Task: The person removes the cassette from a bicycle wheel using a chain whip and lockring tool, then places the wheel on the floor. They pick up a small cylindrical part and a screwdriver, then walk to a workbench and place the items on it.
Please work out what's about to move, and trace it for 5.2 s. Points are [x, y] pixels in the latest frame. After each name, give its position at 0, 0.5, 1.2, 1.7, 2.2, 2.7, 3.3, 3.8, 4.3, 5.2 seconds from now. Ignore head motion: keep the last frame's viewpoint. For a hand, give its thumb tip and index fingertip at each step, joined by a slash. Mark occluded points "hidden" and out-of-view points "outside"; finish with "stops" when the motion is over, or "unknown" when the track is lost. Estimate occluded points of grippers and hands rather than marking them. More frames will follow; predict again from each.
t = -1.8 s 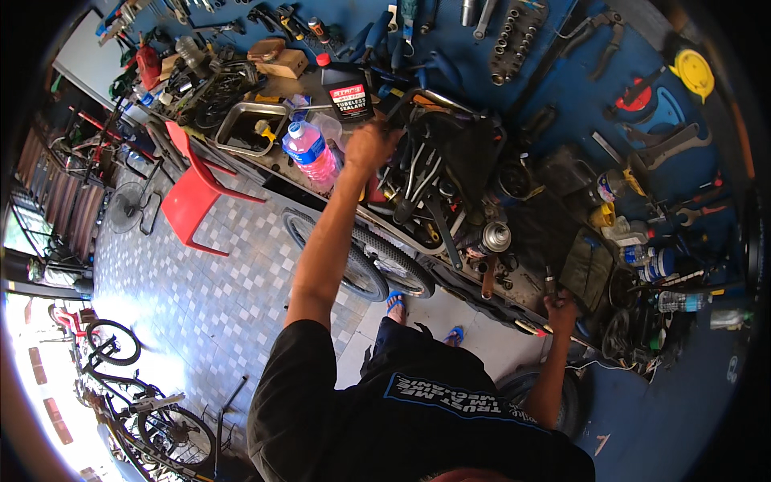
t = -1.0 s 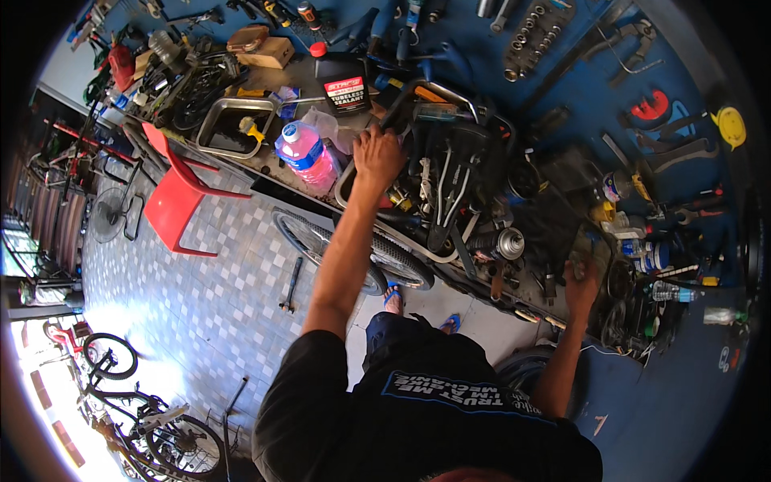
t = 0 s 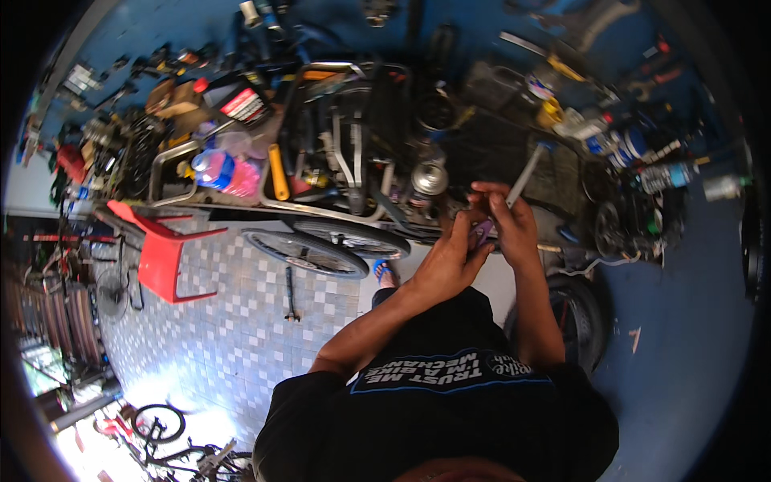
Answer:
cylindrical metal bottom bracket: [511, 210] [511, 210] [504, 255] [456, 424] [423, 444] [435, 437] [442, 448] [436, 445] [441, 451] [440, 456]
purple-handled scissors: [505, 206] [534, 208] [525, 251] [478, 402] [445, 429] [428, 411] [429, 432] [447, 436] [439, 436] [439, 440]
left hand: [487, 247]/[477, 211] [505, 240]/[496, 226] [492, 296]/[483, 283] [468, 420]/[445, 405] [428, 439]/[418, 432] [440, 432]/[434, 427] [444, 442]/[443, 436] [443, 437]/[436, 433] [443, 447]/[442, 438] [447, 450]/[440, 442]
right hand: [498, 196]/[481, 187] [522, 220]/[526, 210] [512, 258]/[501, 263] [469, 418]/[461, 417] [448, 435]/[441, 423] [429, 421]/[424, 408] [442, 438]/[436, 427] [443, 440]/[438, 427] [444, 444]/[440, 432] [441, 447]/[436, 435]

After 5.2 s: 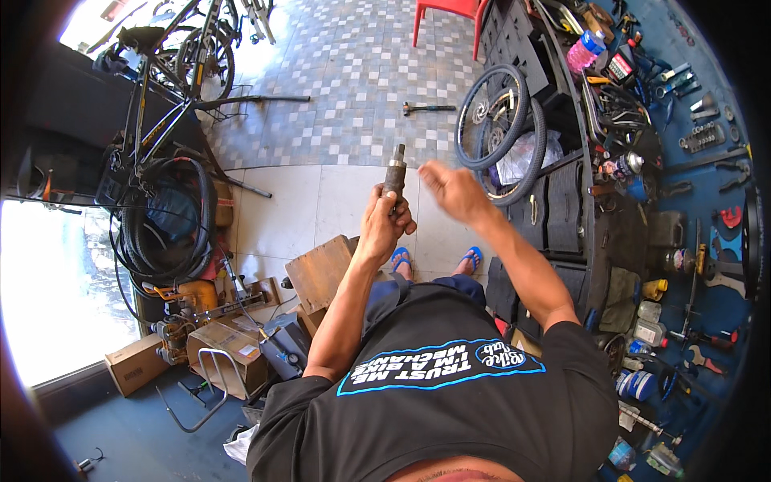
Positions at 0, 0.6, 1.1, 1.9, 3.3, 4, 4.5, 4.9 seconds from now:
cylindrical metal bottom bracket: [395, 177] [395, 174] [398, 180] [399, 186] [413, 181] [391, 183] [400, 190] [399, 182]
purple-handled scissors: [428, 174] [421, 193] [426, 179] [421, 198] [443, 169] [416, 189] [424, 189] [410, 202]
left hand: [392, 194]/[398, 188] [396, 191]/[396, 181] [403, 196]/[390, 186] [405, 199]/[391, 192] [418, 194]/[402, 173] [382, 184]/[401, 191] [391, 195]/[406, 202] [390, 188]/[403, 195]
right hand: [421, 173]/[426, 175] [428, 195]/[433, 194] [428, 190]/[436, 188] [424, 196]/[430, 192] [431, 145]/[419, 158] [420, 186]/[427, 191] [419, 192]/[432, 196] [414, 201]/[424, 206]

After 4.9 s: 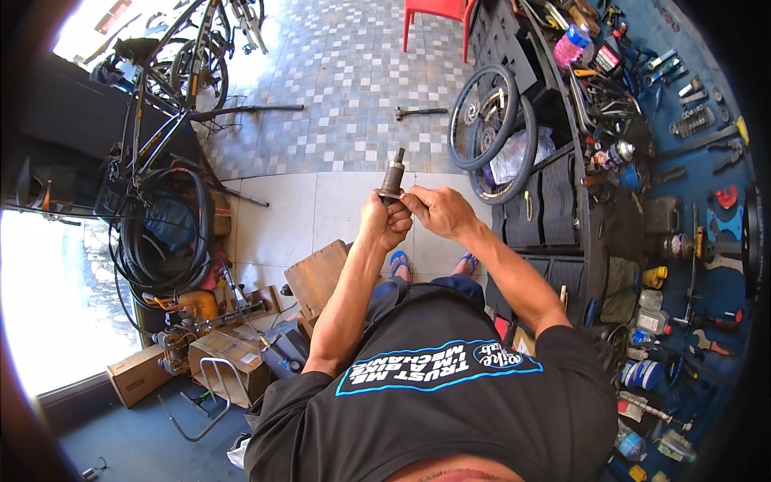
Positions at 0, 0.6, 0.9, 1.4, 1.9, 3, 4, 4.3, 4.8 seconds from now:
purple-handled scissors: [404, 198] [414, 176] [413, 189] [411, 182] [410, 178] [412, 172] [401, 190] [408, 175] [403, 192]
left hand: [383, 186]/[397, 192] [384, 190]/[402, 197] [382, 188]/[400, 195] [376, 184]/[392, 193] [371, 180]/[385, 193] [373, 178]/[377, 185] [373, 180]/[378, 187] [370, 181]/[379, 190] [375, 184]/[385, 195]
right hand: [407, 196]/[418, 202] [411, 186]/[420, 191] [412, 187]/[420, 190] [411, 179]/[426, 187] [410, 180]/[426, 188] [408, 183]/[427, 187] stops

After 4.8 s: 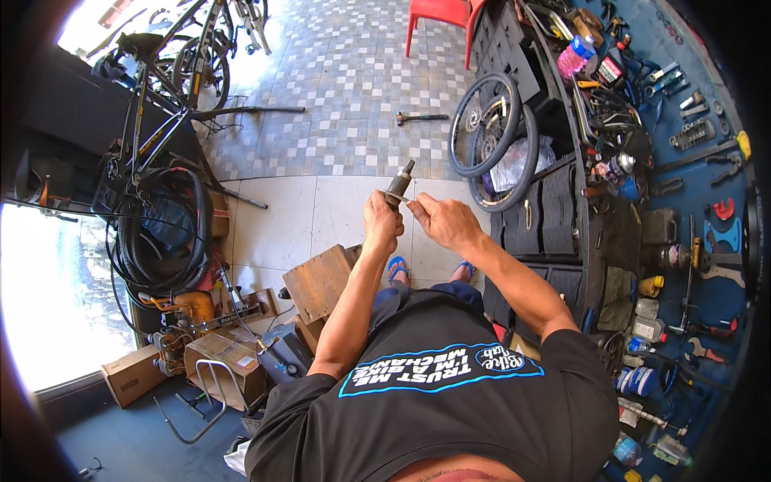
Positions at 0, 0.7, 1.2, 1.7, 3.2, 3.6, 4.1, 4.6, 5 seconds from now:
cylindrical metal bottom bracket: [399, 186] [396, 184] [396, 183] [397, 184] [366, 166] [380, 163] [380, 162] [399, 166] [396, 169]
purple-handled scissors: [408, 201] [403, 202] [415, 179] [412, 198] [417, 180] [405, 178] [407, 178] [432, 166] [437, 158]
left hand: [380, 192]/[390, 204] [379, 188]/[396, 195] [381, 188]/[398, 195] [383, 189]/[398, 197] [345, 171]/[359, 179] [355, 165]/[369, 173] [358, 167]/[365, 171] [382, 170]/[383, 172] [373, 166]/[399, 191]
right hand: [414, 196]/[430, 202] [405, 201]/[421, 205] [412, 181]/[425, 189] [411, 191]/[424, 198] [422, 188]/[440, 192] [407, 183]/[429, 185] [407, 185]/[428, 187] [407, 144]/[411, 168] [411, 147]/[410, 153]

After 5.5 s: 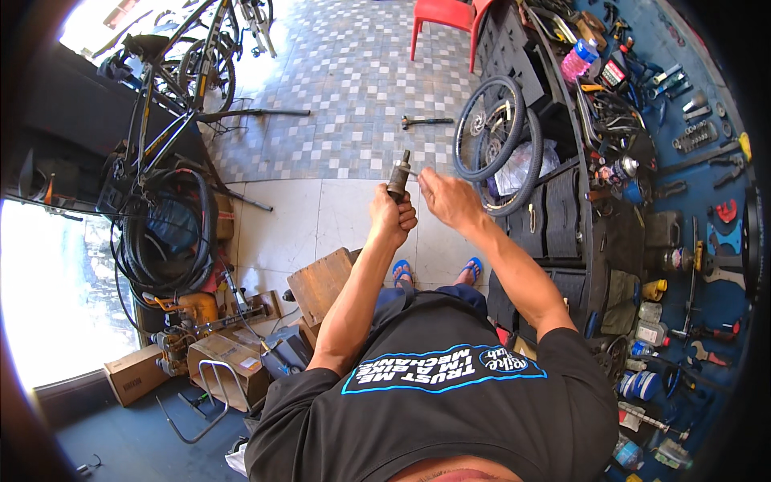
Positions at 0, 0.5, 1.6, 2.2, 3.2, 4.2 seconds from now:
purple-handled scissors: [419, 176] [412, 185] [418, 181] [421, 194] [418, 177] [426, 194]
left hand: [384, 183]/[401, 199] [381, 193]/[400, 207] [376, 184]/[400, 207] [381, 190]/[395, 215] [383, 184]/[390, 203] [379, 190]/[400, 209]
right hand: [418, 182]/[427, 183] [413, 194]/[423, 196] [416, 189]/[426, 189] [417, 203]/[425, 201] [414, 186]/[424, 185] [420, 196]/[426, 193]

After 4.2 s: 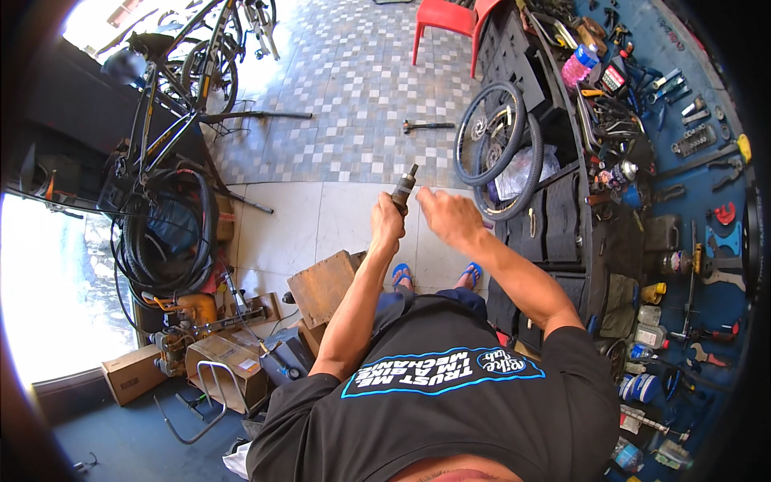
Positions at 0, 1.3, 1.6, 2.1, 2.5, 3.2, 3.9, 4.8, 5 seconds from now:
purple-handled scissors: [429, 196] [430, 189] [431, 198] [428, 199] [429, 197] [427, 204] [430, 193] [435, 184] [474, 163]
right hand: [423, 198]/[429, 196] [404, 191]/[417, 201] [404, 191]/[414, 200] [403, 189]/[416, 203] [403, 187]/[415, 198] [405, 191]/[418, 199] [421, 185]/[436, 197] [429, 178]/[442, 189] [462, 154]/[459, 168]

